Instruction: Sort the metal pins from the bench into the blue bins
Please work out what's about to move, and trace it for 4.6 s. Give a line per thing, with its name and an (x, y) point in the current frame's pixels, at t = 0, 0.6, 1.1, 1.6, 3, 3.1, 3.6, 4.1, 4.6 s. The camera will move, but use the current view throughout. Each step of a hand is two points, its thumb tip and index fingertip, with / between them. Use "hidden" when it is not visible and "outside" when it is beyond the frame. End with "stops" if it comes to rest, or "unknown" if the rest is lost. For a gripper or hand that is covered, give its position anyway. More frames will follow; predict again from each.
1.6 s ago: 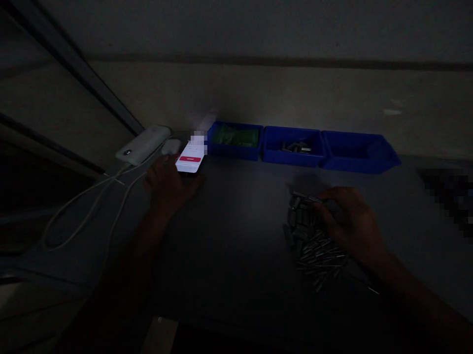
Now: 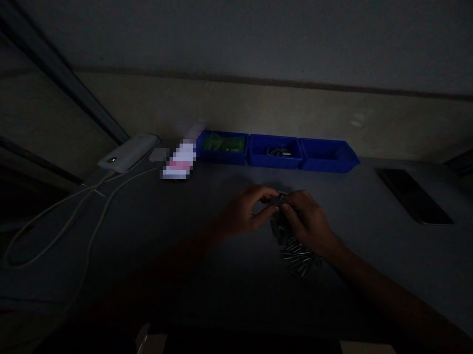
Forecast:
metal pin: (278, 203) (278, 206) (290, 164) hidden hidden hidden hidden hidden hidden
left hand: (276, 208)/(278, 198) (270, 202)/(271, 204) (272, 221)/(280, 221) (272, 227)/(274, 227) (270, 205)/(270, 207) (270, 205)/(271, 208) (271, 204)/(271, 209) (278, 224)/(281, 216) (268, 202)/(271, 197)
right hand: (283, 207)/(280, 210) (280, 213)/(278, 205) (292, 163)/(291, 164) (300, 201)/(295, 192) (281, 217)/(277, 210) (281, 215)/(277, 210) (279, 217)/(274, 210) (295, 153)/(304, 146) (281, 203)/(280, 209)

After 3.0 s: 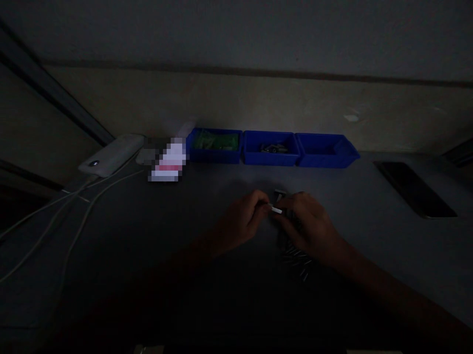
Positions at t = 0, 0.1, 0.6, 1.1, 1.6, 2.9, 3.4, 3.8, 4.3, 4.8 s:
left hand: (267, 206)/(268, 208) (267, 205)/(268, 209) (267, 205)/(268, 210) (276, 225)/(279, 217) (264, 202)/(268, 197) (266, 202)/(271, 198) (267, 212)/(283, 196) (270, 210)/(268, 203) (268, 208)/(267, 203) (267, 211)/(273, 209)
right hand: (279, 218)/(274, 211) (279, 216)/(274, 210) (277, 219)/(271, 211) (292, 148)/(301, 141) (278, 203)/(278, 209) (277, 171)/(280, 150) unknown

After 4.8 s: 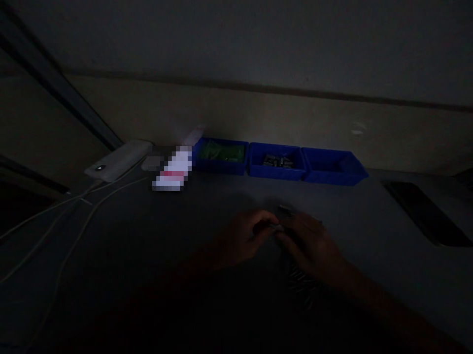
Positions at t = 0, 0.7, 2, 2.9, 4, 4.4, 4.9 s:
left hand: (271, 230)/(278, 227) (273, 223)/(285, 208) (277, 219)/(277, 208) (273, 215)/(276, 215) (251, 181)/(256, 163) (252, 184)/(254, 164) (289, 231)/(304, 233)
right hand: (280, 236)/(277, 231) (303, 166)/(308, 152) (281, 214)/(280, 220) (285, 151)/(292, 146) (299, 177)/(297, 163) stops

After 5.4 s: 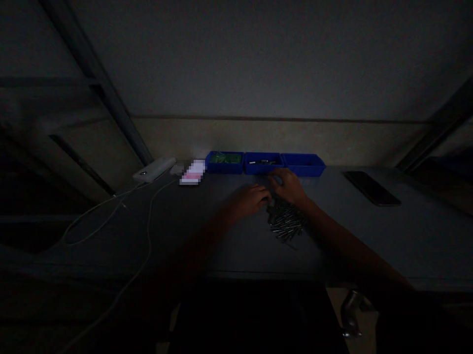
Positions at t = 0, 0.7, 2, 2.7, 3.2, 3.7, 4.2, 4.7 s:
metal pin: (269, 199) (260, 183) hidden hidden hidden hidden hidden hidden
metal pin: hidden hidden hidden (261, 184) (265, 182) (261, 184) (276, 156) hidden
left hand: (267, 203)/(271, 203) (257, 182)/(259, 179) (272, 213)/(277, 210) (258, 183)/(257, 195) (264, 190)/(265, 183) (258, 178)/(257, 192) (273, 206)/(275, 202) (266, 199)/(266, 199)
right hand: (269, 178)/(266, 176) (262, 190)/(260, 188) (278, 150)/(283, 152) (265, 194)/(262, 186) (266, 185)/(265, 191) (263, 190)/(262, 186) (275, 156)/(281, 158) (272, 181)/(273, 182)

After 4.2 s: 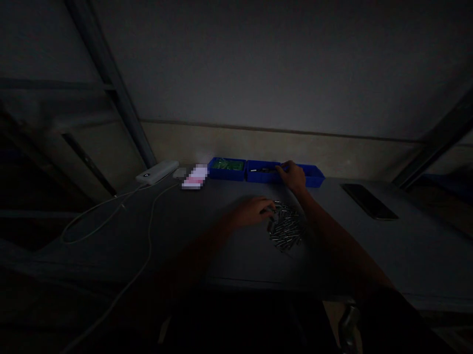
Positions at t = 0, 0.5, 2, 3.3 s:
metal pin: hidden (267, 206) (276, 172) hidden
left hand: (273, 215)/(275, 212) (266, 208)/(266, 208) (269, 213)/(276, 213) (258, 192)/(257, 205)
right hand: (277, 167)/(282, 168) (273, 191)/(274, 192) (277, 173)/(277, 173) (265, 201)/(261, 198)

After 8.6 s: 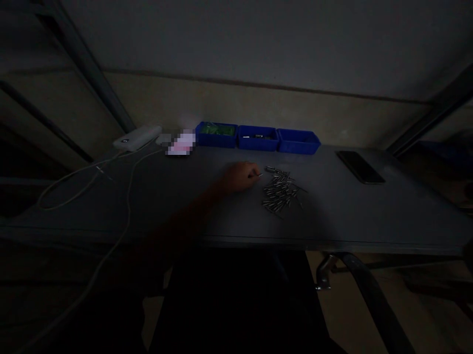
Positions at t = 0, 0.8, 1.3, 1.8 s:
metal pin: (259, 176) (256, 171) (254, 161) (261, 159)
left hand: (256, 178)/(257, 177) (255, 170)/(255, 173) (252, 161)/(252, 166) (253, 159)/(251, 167)

